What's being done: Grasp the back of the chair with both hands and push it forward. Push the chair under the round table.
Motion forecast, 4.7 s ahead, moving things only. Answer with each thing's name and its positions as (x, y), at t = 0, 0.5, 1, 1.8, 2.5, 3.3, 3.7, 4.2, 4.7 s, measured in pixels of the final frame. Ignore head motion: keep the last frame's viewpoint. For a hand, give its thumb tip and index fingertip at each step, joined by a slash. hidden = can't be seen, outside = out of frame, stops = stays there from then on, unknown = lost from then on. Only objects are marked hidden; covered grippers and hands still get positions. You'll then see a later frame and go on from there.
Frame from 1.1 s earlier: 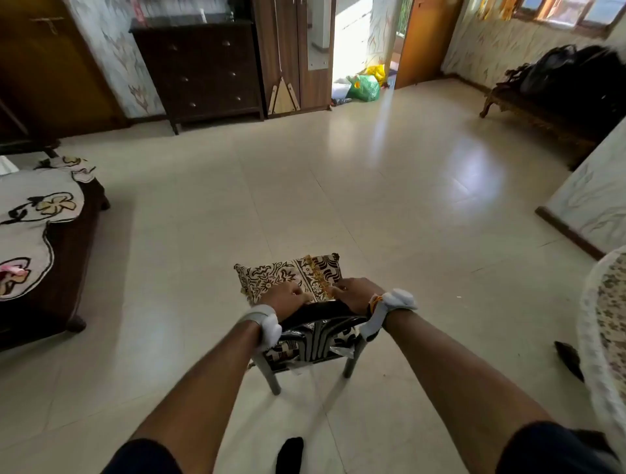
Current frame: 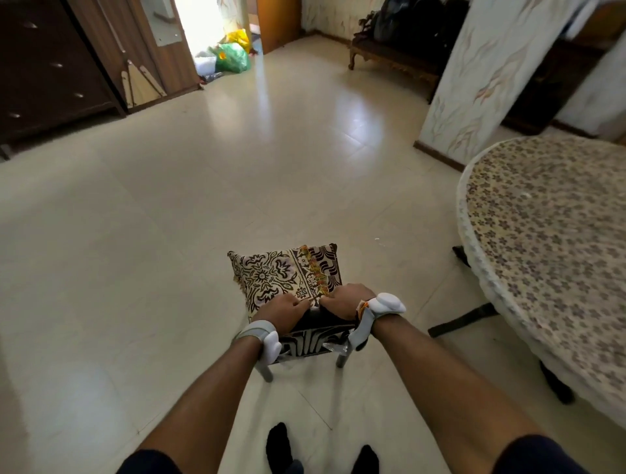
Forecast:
black chair with ornate floral cushion: (298, 313) (363, 333) (413, 352) (446, 294) (453, 270) (466, 302) stops
left hand: (309, 303)/(294, 322) (372, 336)/(348, 340) (424, 330)/(402, 330) (482, 239)/(469, 226) (485, 222)/(478, 210) outside outside outside outside

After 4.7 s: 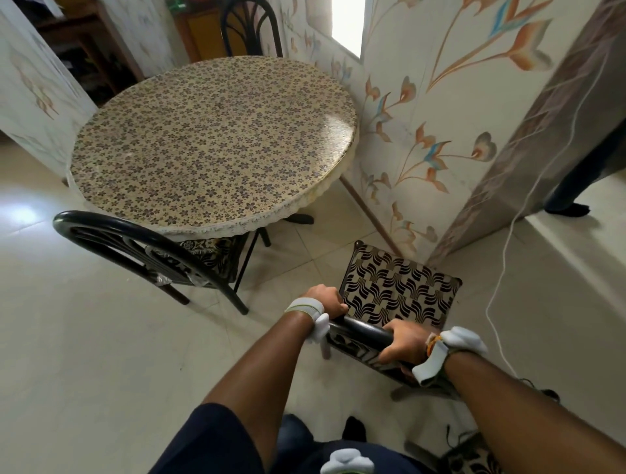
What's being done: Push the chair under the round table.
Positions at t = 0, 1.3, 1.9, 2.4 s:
black chair with wavy-patterned seat: (386, 318) (353, 178) (362, 149) (355, 141)
left hand: (345, 307)/(335, 317) (337, 199)/(337, 194) (342, 167)/(336, 160) (335, 160)/(329, 154)
right hand: (377, 362)/(380, 346) (368, 172)/(365, 164) (366, 137)/(361, 128) (360, 127)/(355, 119)

